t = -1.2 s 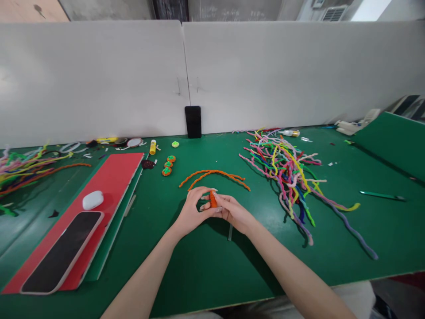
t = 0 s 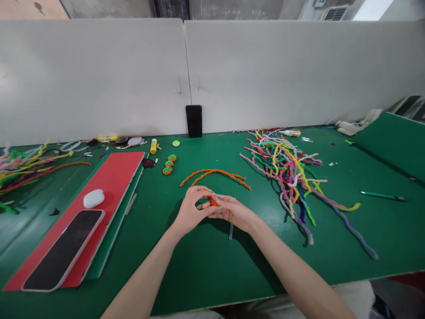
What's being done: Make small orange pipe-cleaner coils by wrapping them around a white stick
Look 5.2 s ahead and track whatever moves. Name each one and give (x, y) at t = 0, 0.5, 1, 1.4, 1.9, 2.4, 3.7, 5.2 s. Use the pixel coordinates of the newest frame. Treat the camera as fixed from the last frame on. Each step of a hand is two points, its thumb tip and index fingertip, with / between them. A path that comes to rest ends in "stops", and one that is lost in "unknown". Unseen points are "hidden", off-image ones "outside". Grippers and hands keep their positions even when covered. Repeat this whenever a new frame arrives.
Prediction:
left hand: (216, 207)/(215, 198) (217, 209)/(215, 202) (216, 206)/(216, 202) (213, 204)/(214, 203) (212, 204)/(212, 204) (210, 199)/(208, 201) (217, 206)/(215, 201) (214, 203)/(213, 200)
right hand: (215, 199)/(207, 199) (216, 202)/(207, 203) (216, 201)/(205, 199) (218, 194)/(208, 199) (220, 188)/(206, 196) (222, 187)/(208, 202) (215, 196)/(210, 207) (218, 190)/(210, 204)

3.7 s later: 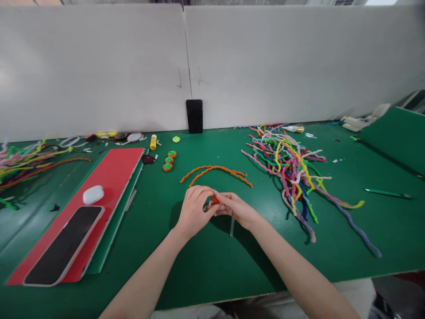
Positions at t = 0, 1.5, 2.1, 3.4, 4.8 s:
small orange pipe-cleaner coil: (215, 199) (213, 197) (206, 192) stops
left hand: (218, 203)/(216, 198) (214, 200)/(213, 197) (208, 194)/(206, 197) (211, 196)/(210, 194) (211, 195)/(210, 192)
right hand: (216, 193)/(211, 204) (219, 187)/(210, 201) (221, 184)/(206, 201) (223, 183)/(207, 203) (224, 182)/(206, 204)

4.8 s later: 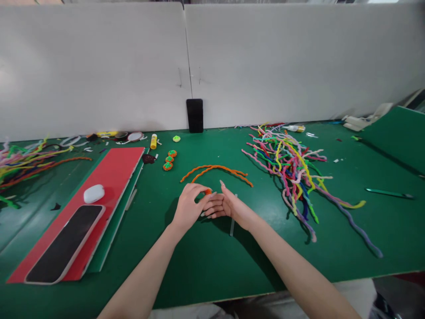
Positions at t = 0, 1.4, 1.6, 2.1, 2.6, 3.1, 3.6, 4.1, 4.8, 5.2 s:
small orange pipe-cleaner coil: (208, 191) (214, 196) (214, 196) (215, 198) (216, 198) (214, 201) (214, 199) (213, 197) (210, 195) (203, 191)
left hand: (211, 194)/(210, 192) (217, 202)/(215, 192) (217, 203)/(215, 192) (219, 205)/(218, 193) (219, 204)/(219, 193) (216, 203)/(217, 194) (215, 202)/(218, 194) (212, 200)/(215, 197) (210, 197)/(210, 198) (209, 192)/(206, 195)
right hand: (224, 182)/(206, 203) (218, 187)/(208, 199) (215, 192)/(208, 200) (216, 194)/(208, 201) (217, 196)/(210, 202) (215, 195)/(211, 204) (213, 197)/(208, 205) (213, 201)/(208, 206) stops

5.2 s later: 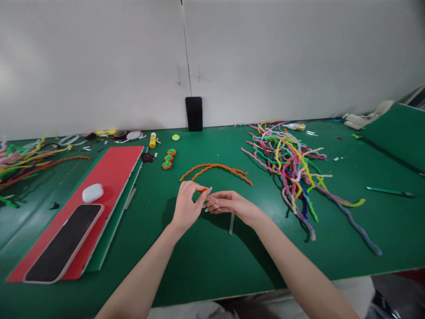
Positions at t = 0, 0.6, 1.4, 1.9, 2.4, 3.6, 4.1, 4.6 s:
small orange pipe-cleaner coil: (203, 190) (216, 196) (209, 201) (206, 201) (188, 191) stops
left hand: (208, 191)/(206, 194) (218, 203)/(218, 185) (207, 188)/(214, 187) (208, 189)/(211, 188) (189, 183)/(189, 182) (196, 122)/(188, 131) (197, 130)/(191, 131) (191, 114)/(185, 123)
right hand: (213, 201)/(206, 200) (216, 191)/(209, 194) (211, 195)/(212, 192) (209, 198)/(215, 190) (213, 190)/(215, 195) unknown

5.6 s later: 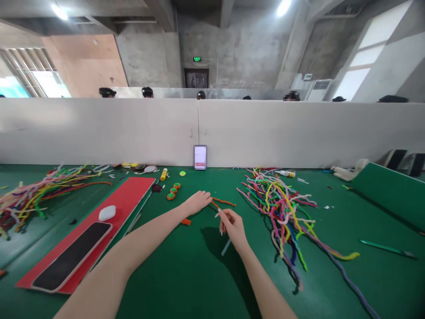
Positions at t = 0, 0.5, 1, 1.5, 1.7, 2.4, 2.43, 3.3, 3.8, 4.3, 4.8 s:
translucent white stick: (227, 245) (227, 245) (227, 245) (230, 241) (228, 240) (229, 244) (230, 243) (219, 211) (223, 214) (219, 219) (221, 219)
long orange pipe cleaner: (212, 203) (203, 188) (238, 253) (217, 246) (216, 243) (216, 242) (216, 240) (191, 212) (220, 254) (222, 254) (221, 257)
left hand: (207, 202)/(212, 204) (206, 189)/(211, 187) (233, 265)/(227, 250) (208, 244)/(211, 242) (206, 242)/(211, 237) (208, 241)/(206, 242) (208, 238)/(207, 240) (193, 210)/(198, 219) (222, 252)/(214, 260) (224, 252)/(219, 271) (194, 219)/(192, 214)
right hand: (220, 211)/(218, 217) (230, 208)/(227, 212) (231, 210)/(231, 214) (230, 211)/(229, 214) (227, 212)/(227, 216) (221, 215)/(222, 221) (222, 214)/(223, 220) (228, 208)/(222, 208) (232, 205)/(228, 214) (227, 208)/(223, 220) (229, 207)/(227, 220)

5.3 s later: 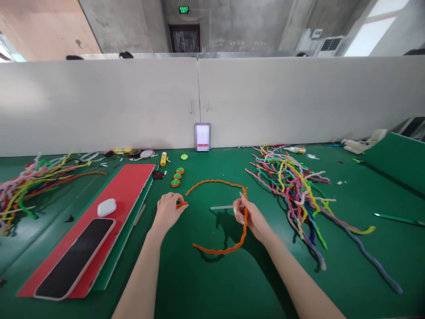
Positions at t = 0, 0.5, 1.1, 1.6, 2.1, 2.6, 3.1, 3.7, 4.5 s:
translucent white stick: (226, 207) (228, 204) (230, 202) (231, 200) (231, 200) (229, 197) (236, 190) (235, 201) (212, 274)
long orange pipe cleaner: (237, 246) (234, 243) (234, 252) (237, 256) (237, 256) (237, 253) (229, 238) (213, 213) (212, 220)
left hand: (187, 203)/(183, 203) (242, 231)/(238, 228) (243, 239)/(237, 246) (247, 246)/(238, 253) (247, 249)/(237, 255) (245, 247)/(237, 253) (241, 237)/(231, 244) (217, 209)/(210, 222) (220, 212)/(210, 219)
right hand: (242, 195)/(238, 211) (241, 196)/(233, 210) (247, 194)/(236, 205) (245, 194)/(241, 203) (249, 193)/(245, 204) (247, 194)/(244, 202) (251, 197)/(243, 189) (253, 208)/(237, 196) (229, 263)/(219, 268)

